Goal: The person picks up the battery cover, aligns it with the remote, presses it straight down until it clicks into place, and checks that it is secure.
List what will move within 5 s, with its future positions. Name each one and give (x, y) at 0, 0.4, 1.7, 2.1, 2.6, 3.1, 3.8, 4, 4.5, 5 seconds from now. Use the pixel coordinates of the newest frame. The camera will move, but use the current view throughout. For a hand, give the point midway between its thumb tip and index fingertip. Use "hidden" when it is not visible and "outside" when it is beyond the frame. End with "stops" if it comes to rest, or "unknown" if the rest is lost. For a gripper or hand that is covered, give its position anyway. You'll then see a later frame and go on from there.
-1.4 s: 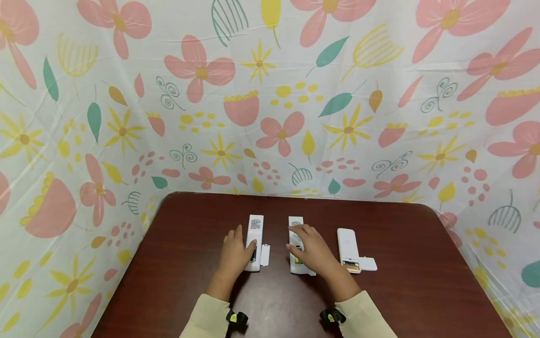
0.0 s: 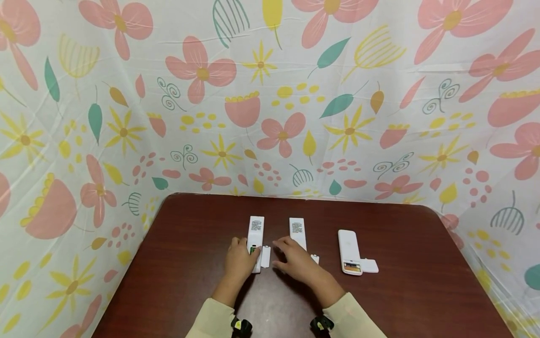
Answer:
white remote with QR code: (255, 242) (254, 243) (256, 242) (256, 242) (257, 241) (257, 241) (258, 239) (259, 238) (265, 234) (268, 231)
white battery cover: (266, 256) (266, 256) (267, 256) (267, 255) (266, 253) (266, 254) (268, 254) (270, 253) (274, 248) (277, 244)
left hand: (262, 246) (262, 249) (263, 249) (262, 248) (261, 247) (261, 248) (261, 244) (262, 242) (267, 240) (271, 239)
right hand: (281, 252) (277, 254) (275, 256) (275, 254) (273, 252) (272, 250) (275, 248) (277, 247) (281, 244) (285, 239)

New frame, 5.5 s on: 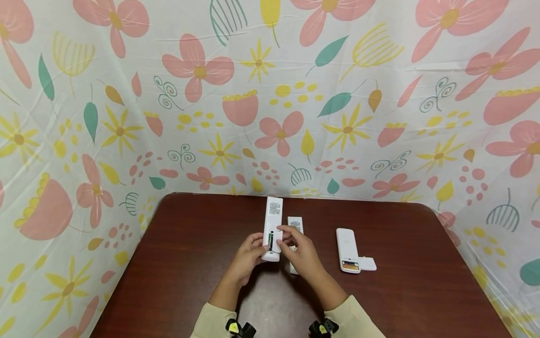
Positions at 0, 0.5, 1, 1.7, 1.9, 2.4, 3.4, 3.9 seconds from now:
right hand: (285, 236) (287, 235) (287, 235) (287, 235) (287, 236) (286, 236) (288, 235) (293, 228)

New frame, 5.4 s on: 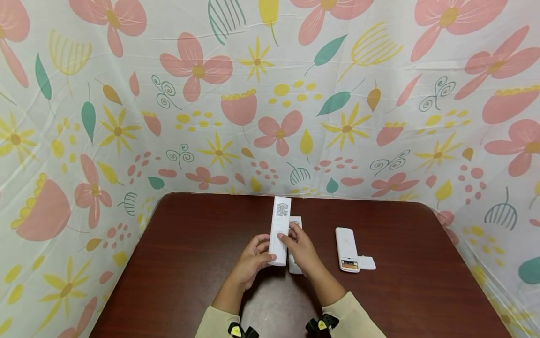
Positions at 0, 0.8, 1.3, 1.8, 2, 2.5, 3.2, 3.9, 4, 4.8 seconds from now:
white remote with QR code: (279, 231) (279, 231) (280, 231) (279, 231) (278, 231) (275, 231) (270, 232) (263, 234) (262, 235) (259, 239)
white battery cover: (278, 245) (279, 246) (279, 246) (278, 246) (277, 246) (274, 245) (269, 246) (263, 247) (262, 248) (258, 252)
left hand: (282, 247) (282, 248) (282, 247) (282, 246) (281, 245) (278, 244) (273, 243) (266, 242) (265, 242) (262, 245)
right hand: (289, 227) (290, 228) (289, 229) (288, 229) (287, 228) (290, 227) (285, 232) (277, 237) (277, 238) (272, 246)

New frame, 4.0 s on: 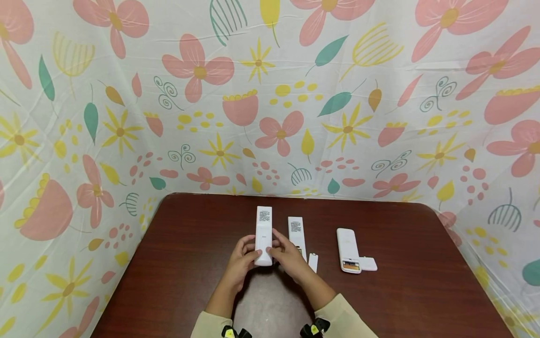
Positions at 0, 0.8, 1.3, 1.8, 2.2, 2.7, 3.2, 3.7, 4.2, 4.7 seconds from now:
right hand: (278, 238) (273, 246) stops

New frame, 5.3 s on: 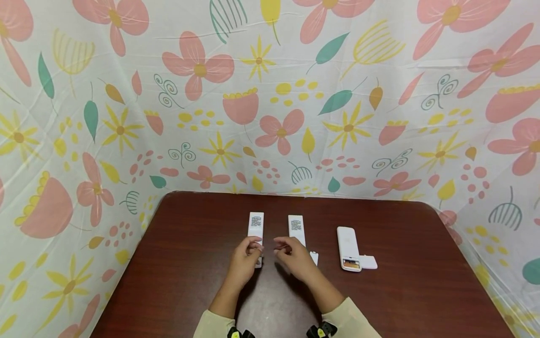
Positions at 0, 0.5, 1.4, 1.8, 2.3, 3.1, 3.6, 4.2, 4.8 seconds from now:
left hand: (270, 244) (277, 247) (286, 251) (288, 251) (291, 252) (294, 256) stops
right hand: (283, 246) (292, 244) (307, 244) (314, 247) (320, 251) (322, 253) (317, 255) stops

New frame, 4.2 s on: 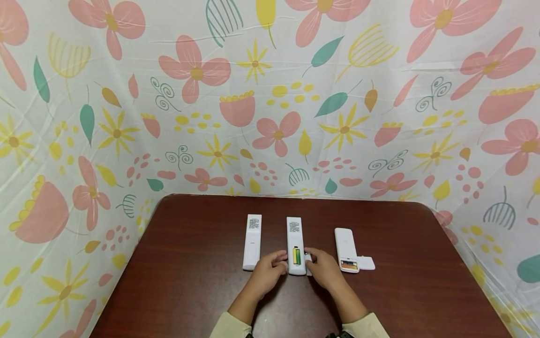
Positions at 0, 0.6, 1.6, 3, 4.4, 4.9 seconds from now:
white battery cover: (308, 263) (308, 262) (308, 262) (305, 258) (306, 248) (300, 248)
right hand: (314, 256) (315, 255) (315, 255) (311, 249) (314, 240) (309, 239)

